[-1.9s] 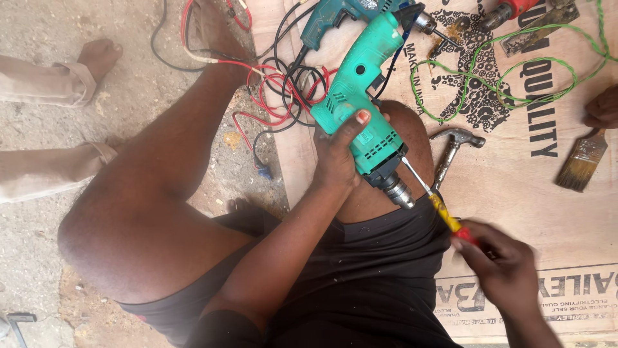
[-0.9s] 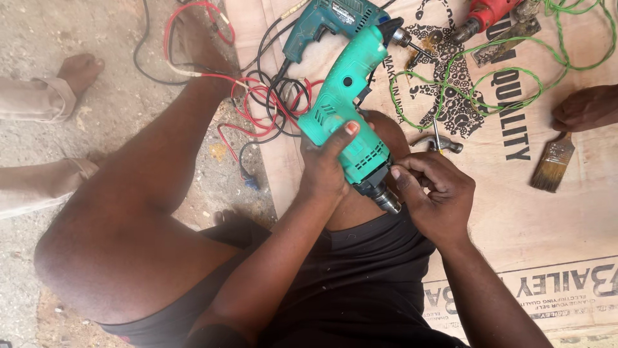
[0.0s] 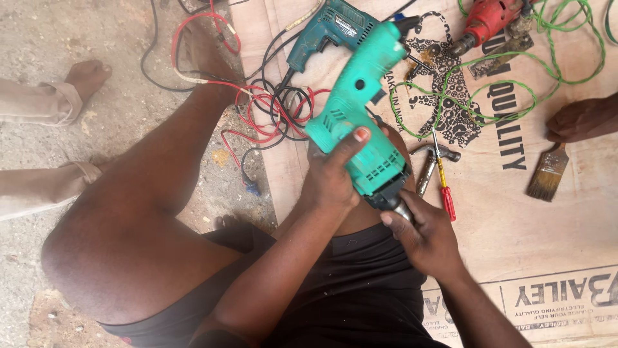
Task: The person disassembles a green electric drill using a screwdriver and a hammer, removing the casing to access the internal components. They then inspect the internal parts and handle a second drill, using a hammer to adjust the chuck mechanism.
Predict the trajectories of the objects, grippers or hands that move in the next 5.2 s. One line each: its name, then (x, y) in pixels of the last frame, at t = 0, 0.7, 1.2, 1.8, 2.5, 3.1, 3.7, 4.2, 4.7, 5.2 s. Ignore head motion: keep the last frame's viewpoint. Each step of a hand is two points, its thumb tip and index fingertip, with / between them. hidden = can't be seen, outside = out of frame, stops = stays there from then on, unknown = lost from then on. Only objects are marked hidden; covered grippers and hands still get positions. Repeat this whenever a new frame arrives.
red and yellow screwdriver: (442, 176) (442, 176) (442, 176) (479, 194) (437, 218) (443, 222) (440, 221) (452, 222) (450, 227) (449, 220)
black gear housing with metal chuck: (388, 196) (393, 208) (388, 207) (384, 190) stops
left hand: (364, 132)/(362, 118) (370, 143)/(371, 118) (359, 137)/(370, 124) (349, 123)/(358, 117) (344, 122)/(353, 116) (346, 122)/(355, 116) (345, 122)/(355, 116) (352, 124)/(355, 114) stops
right hand: (384, 216)/(384, 198) (429, 204)/(427, 196) (459, 183)/(461, 180) (468, 212)/(467, 203) (448, 261)/(447, 235) (452, 258)/(454, 233) (451, 258)/(453, 233) (469, 257)/(485, 234) (458, 261)/(468, 240) (469, 256)/(479, 234)

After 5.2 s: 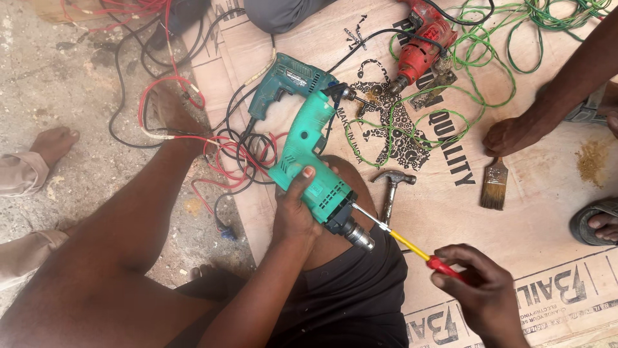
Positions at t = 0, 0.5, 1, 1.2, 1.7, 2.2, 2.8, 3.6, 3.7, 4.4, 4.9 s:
bright green electric drill: (303, 166) (304, 166) (307, 165) (305, 163) (303, 163) (307, 166) (310, 154) (259, 149) (253, 150) (263, 125) (274, 125)
red and yellow screwdriver: (407, 244) (409, 245) (410, 242) (403, 250) (442, 201) (421, 182) stops
black gear housing with metal chuck: (344, 222) (343, 222) (346, 223) (345, 222) (344, 221) (350, 224) (353, 216) (306, 190) (303, 189) (317, 173) (330, 185)
left hand: (311, 170)/(312, 159) (311, 170)/(313, 160) (309, 171)/(309, 160) (310, 169)/(313, 160) (310, 171)/(313, 160) (318, 173)/(317, 161) (326, 166)/(313, 152) (255, 150)/(266, 140) (249, 148)/(262, 141) (265, 133)/(261, 119) (271, 135)/(271, 120)
right hand: (433, 275)/(439, 253) (436, 277)/(447, 260) (431, 261)/(445, 254) (425, 268)/(416, 250) (438, 221)/(449, 215) (369, 213)/(369, 204) (366, 203)/(370, 200) (364, 133)/(367, 129) (358, 131)/(359, 126) (310, 189)/(320, 141) (330, 211)/(330, 194)

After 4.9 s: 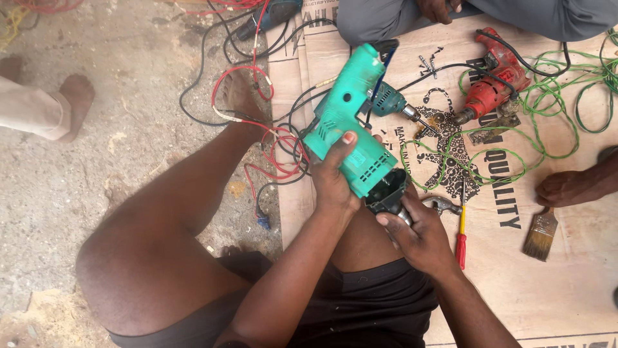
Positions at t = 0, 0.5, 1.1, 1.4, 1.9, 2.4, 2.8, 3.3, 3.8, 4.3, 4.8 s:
bright green electric drill: (340, 131) (302, 123) (317, 134) (323, 141) (326, 144) (321, 140) stops
black gear housing with metal chuck: (389, 195) (431, 236) (424, 237) (413, 241) (422, 240) (444, 273) (421, 307) (367, 233) (269, 170) (260, 158) (259, 162)
left hand: (352, 137)/(348, 125) (303, 123)/(309, 114) (323, 131)/(318, 128) (339, 145)/(331, 145) (346, 169)/(324, 185) (454, 340)/(503, 255) outside/(484, 322) (318, 292)/(327, 220) (248, 166)/(250, 140) (238, 166)/(236, 146) (242, 168)/(240, 151)
right hand: (381, 221)/(381, 206) (419, 264)/(415, 226) (413, 264)/(415, 233) (406, 265)/(407, 245) (411, 259)/(417, 231) (425, 271)/(444, 234) (435, 267)/(401, 236) (386, 240)/(368, 203) (301, 164)/(296, 145) (286, 170)/(286, 148) (281, 176)/(287, 151)

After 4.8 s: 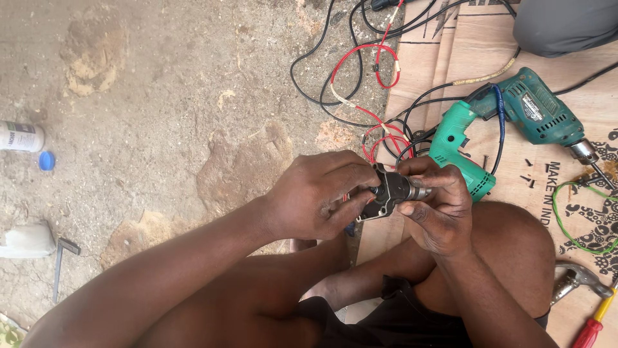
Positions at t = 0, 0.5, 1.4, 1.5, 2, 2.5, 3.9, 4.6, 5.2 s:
black gear housing with metal chuck: (386, 191) (393, 186) (394, 188) (393, 188) (398, 191) (397, 201) (389, 206) (382, 188) (381, 186)
left hand: (367, 199)/(374, 182) (371, 191)/(378, 171) (377, 197)/(381, 180) (376, 198)/(380, 179) (381, 201)/(390, 181) (383, 211)/(401, 179) (378, 214)/(407, 166) (365, 201)/(382, 154) (381, 191)/(389, 173)
right hand: (402, 209)/(420, 183) (403, 211)/(424, 204) (403, 209)/(421, 198) (402, 208)/(420, 198) (411, 209)/(426, 189) (418, 211)/(425, 186) (418, 199)/(398, 180) (399, 209)/(404, 181) (417, 206)/(417, 185)

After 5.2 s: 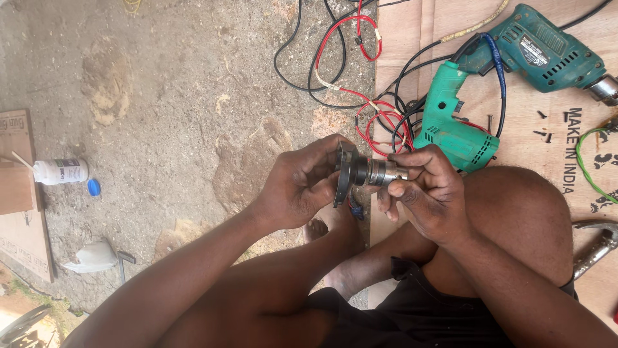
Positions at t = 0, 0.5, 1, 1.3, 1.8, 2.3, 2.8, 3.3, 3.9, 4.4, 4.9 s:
black gear housing with metal chuck: (353, 172) (352, 172) (349, 168) (353, 168) (353, 168) (381, 177) (381, 178) (403, 154) hidden hidden hidden
left hand: (347, 179)/(357, 158) (344, 179)/(357, 150) (337, 172)/(348, 146) (338, 173)/(343, 135) (344, 181)/(344, 139) (353, 204)/(363, 134) (331, 202)/(361, 136) (319, 182)/(335, 114) (314, 176)/(315, 123) (311, 169)/(311, 127) (315, 181)/(319, 136)
right hand: (399, 185)/(397, 162) (390, 194)/(404, 169) (388, 189)/(401, 163) (402, 177)/(392, 154) (396, 162)/(372, 156) (411, 181)/(383, 138) (419, 184)/(385, 137) (437, 167)/(420, 123) (450, 128)/(432, 101) (413, 124)/(402, 102) outside

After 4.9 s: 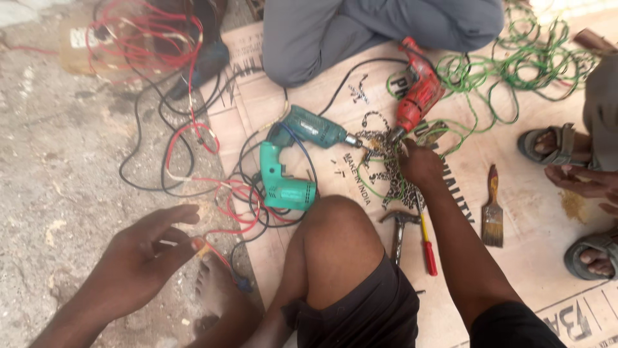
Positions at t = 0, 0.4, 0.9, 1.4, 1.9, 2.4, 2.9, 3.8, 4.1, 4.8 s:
left hand: (200, 243)/(194, 208) (214, 229)/(204, 200) (269, 211)/(266, 184) (269, 220)/(267, 198) (270, 220)/(268, 200) (271, 222)/(266, 201) (267, 220)/(265, 200) (269, 217)/(264, 200) (266, 218)/(264, 200) (266, 223)/(261, 204)
right hand: (397, 154)/(405, 136) (472, 251)/(484, 242) (464, 270)/(479, 260) (473, 267)/(486, 259) (471, 266)/(485, 258) (464, 260)/(481, 250) (461, 255)/(479, 246) stops

